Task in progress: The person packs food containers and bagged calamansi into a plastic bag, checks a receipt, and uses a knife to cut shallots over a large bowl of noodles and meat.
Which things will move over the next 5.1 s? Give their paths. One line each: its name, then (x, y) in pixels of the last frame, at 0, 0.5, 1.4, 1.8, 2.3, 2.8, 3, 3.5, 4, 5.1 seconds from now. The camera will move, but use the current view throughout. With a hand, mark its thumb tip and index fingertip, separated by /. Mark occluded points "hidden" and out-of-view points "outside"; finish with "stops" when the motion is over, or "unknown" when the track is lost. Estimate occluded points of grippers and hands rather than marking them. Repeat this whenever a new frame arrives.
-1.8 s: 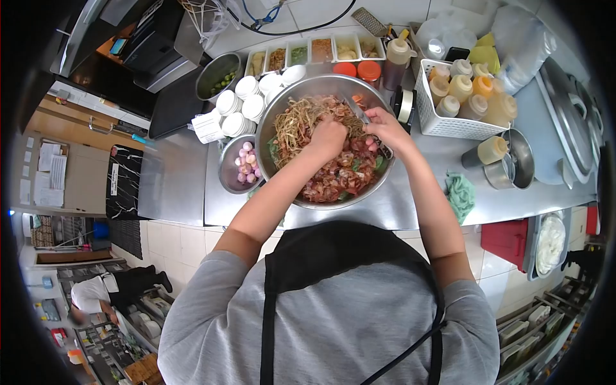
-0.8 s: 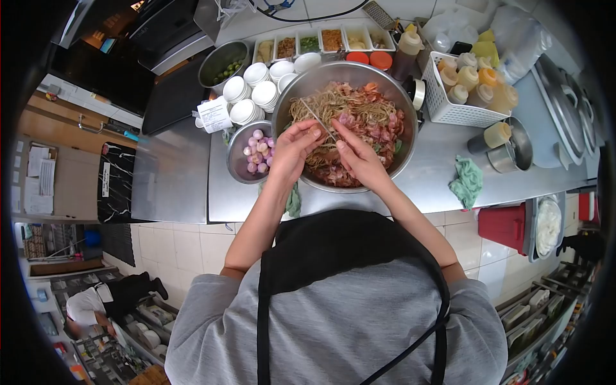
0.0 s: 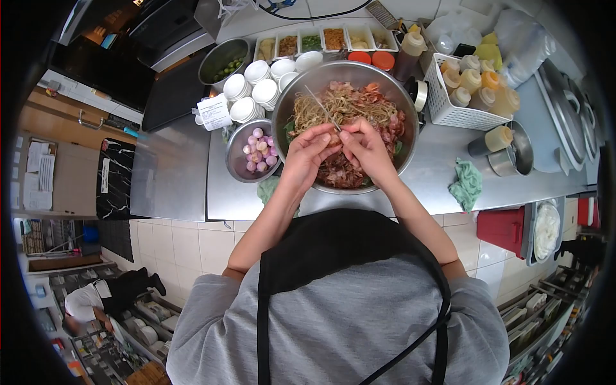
kitchen knife with black handle: (331, 118) (363, 110) (332, 133) (331, 131) (336, 126) (362, 127) (375, 115) (347, 134) (346, 133) (347, 125)
left hand: (326, 136)/(332, 127) (325, 137)/(329, 125) (329, 143)/(325, 124) (331, 146)/(325, 128) (338, 140)/(328, 120) (328, 134)/(329, 115) (328, 133)/(334, 118) (331, 135)/(336, 121) stops
right hand: (344, 134)/(347, 135) (366, 123)/(363, 118) (349, 160)/(342, 130) (345, 154)/(341, 137) (350, 143)/(342, 124) (368, 135)/(358, 122) (378, 131)/(376, 112) (362, 151)/(350, 127) (360, 149)/(346, 132) (363, 140)/(351, 124)

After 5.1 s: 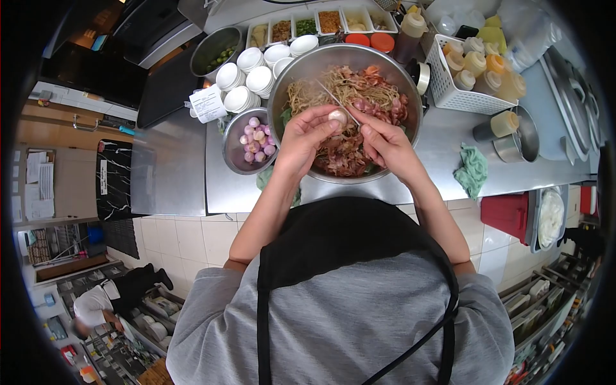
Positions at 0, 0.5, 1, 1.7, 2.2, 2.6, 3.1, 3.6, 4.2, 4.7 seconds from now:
kitchen knife with black handle: (346, 112) (344, 114) (380, 102) (344, 121) (336, 122) (351, 124) (355, 124) (347, 124) (338, 121) (352, 116)
small shallot: (338, 118) (337, 121) (333, 121) (327, 110) (333, 118) (337, 120) (338, 120) (331, 122) (333, 125) (339, 121)
left hand: (333, 123)/(336, 108) (331, 117)/(337, 109) (325, 119)/(336, 107) (276, 96)/(325, 102) (291, 98)/(335, 104) (331, 122)/(331, 117) (329, 123)/(331, 114) (334, 123)/(333, 111) (338, 129)/(335, 121) (336, 124)/(339, 113)
right hand: (364, 128)/(351, 110) (362, 129)/(352, 110) (391, 121)/(387, 104) (358, 143)/(350, 114) (354, 138)/(341, 121) (362, 134)/(346, 119) (369, 132)/(348, 122) (358, 134)/(343, 120) (352, 138)/(344, 124) (361, 130)/(352, 120)

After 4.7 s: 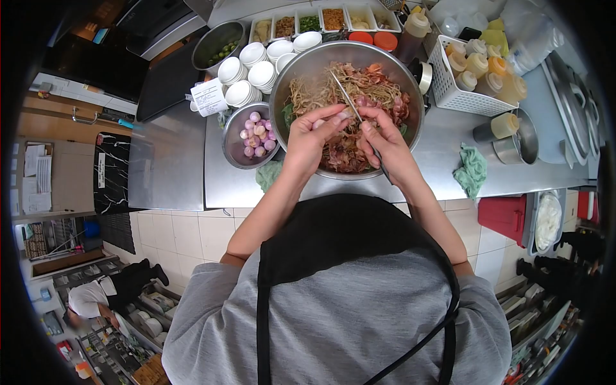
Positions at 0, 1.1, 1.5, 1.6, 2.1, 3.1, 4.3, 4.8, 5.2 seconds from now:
kitchen knife with black handle: (355, 112) (402, 107) (414, 103) (415, 104) (414, 101) (398, 92) (356, 95) (358, 91) (333, 99)
round purple shallot: hidden hidden hidden hidden hidden hidden (331, 87) (315, 92) (321, 100)
clump of dried noodle-like stalks: (320, 92) (325, 107) (334, 50) (335, 45) (336, 104) (343, 123) stops
left hand: (339, 119)/(342, 108) (330, 77)/(329, 58) (318, 49)/(324, 28) (320, 42)/(323, 19) (322, 154)/(340, 144) (346, 90)/(350, 69) (332, 97)/(334, 78) (316, 95)/(307, 80) (322, 98)/(324, 90)
right hand: (364, 125)/(355, 115) (411, 131)/(407, 111) (423, 127)/(418, 109) (424, 127)/(420, 109) (424, 126)/(419, 109) (407, 118)/(401, 100) (368, 116)/(368, 93) (364, 109)/(363, 87) (346, 118)/(345, 90)

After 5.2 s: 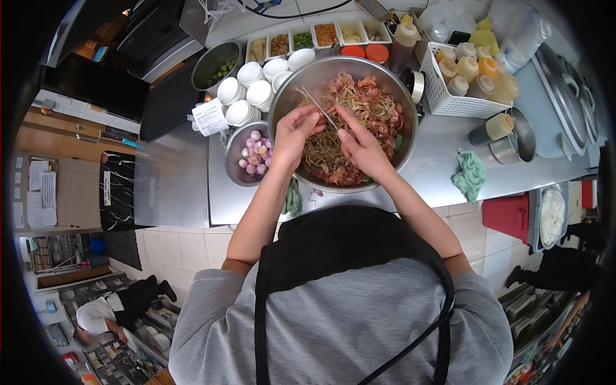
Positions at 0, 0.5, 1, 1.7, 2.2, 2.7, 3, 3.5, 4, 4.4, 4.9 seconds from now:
kitchen knife with black handle: (327, 116) (336, 107) (363, 102) (339, 117) (336, 119) (335, 115) (343, 117) (374, 107) (347, 120) (362, 116) (352, 116)
round purple shallot: (316, 117) (333, 121) (325, 119) (330, 119) (330, 121) (328, 120) (331, 119) (335, 117) (337, 117) stops
left hand: (317, 115)/(318, 107) (332, 124)/(334, 113) (317, 119)/(323, 106) (324, 122)/(330, 108) (327, 126)/(328, 109) (337, 126)/(332, 108) (332, 123)/(327, 104) (330, 119)/(335, 104) (330, 120)/(337, 107) (333, 120)/(340, 109) (333, 120)/(343, 108)
right hand: (340, 134)/(338, 107) (344, 124)/(345, 116) (369, 118)/(374, 98) (352, 138)/(343, 115) (348, 140)/(343, 117) (348, 134)/(342, 119) (356, 131)/(346, 117) (386, 123)/(388, 105) (361, 140)/(352, 114) (372, 132)/(361, 113) (367, 136)/(355, 114)

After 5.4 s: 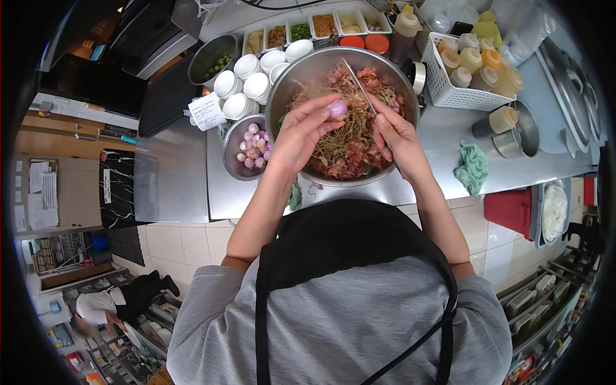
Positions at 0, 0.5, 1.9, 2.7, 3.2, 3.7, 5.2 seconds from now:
kitchen knife with black handle: (367, 98) (345, 112) (360, 95) (348, 111) (353, 102) (356, 97) (396, 103)
clump of dried noodle-like stalks: (341, 137) (341, 137) (341, 137) (341, 137) (341, 137) (341, 137) (318, 106)
left hand: (329, 111)/(338, 97) (326, 111)/(330, 96) (332, 116)/(333, 95) (327, 110)/(333, 93) (330, 112)/(335, 94) (325, 112)/(330, 93) (320, 85)/(335, 61)
right hand: (379, 117)/(368, 99) (359, 129)/(349, 105) (373, 118)/(363, 96) (362, 127)/(350, 103) (369, 122)/(359, 99) (370, 119)/(359, 98) (410, 129)/(403, 108)

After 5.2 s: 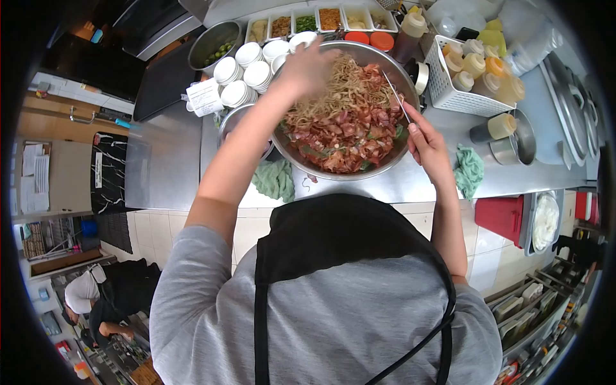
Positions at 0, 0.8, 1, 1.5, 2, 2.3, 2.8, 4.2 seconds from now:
kitchen knife with black handle: (399, 100) (408, 103) (410, 103) (407, 95) (408, 97) (409, 98) (411, 97) (385, 91)
clump of dried noodle-like stalks: (325, 94) (319, 74) stops
green plastic bag: (348, 152) (355, 128) (359, 113) (361, 139) (359, 123) (340, 125) (363, 115) (360, 131)
left hand: (323, 76)/(341, 54) (335, 118)/(350, 111) (333, 106)/(345, 93) (371, 116)/(383, 102) (349, 83)/(363, 67) (328, 94)/(344, 76) (361, 148)/(369, 146) (337, 126)/(351, 116)
right hand: (412, 127)/(406, 106) (416, 128)/(411, 109) (418, 128)/(413, 108) (412, 118)/(408, 101) (412, 114)/(408, 99) (415, 117)/(410, 101) (416, 117)/(411, 100) (392, 111)/(390, 98)

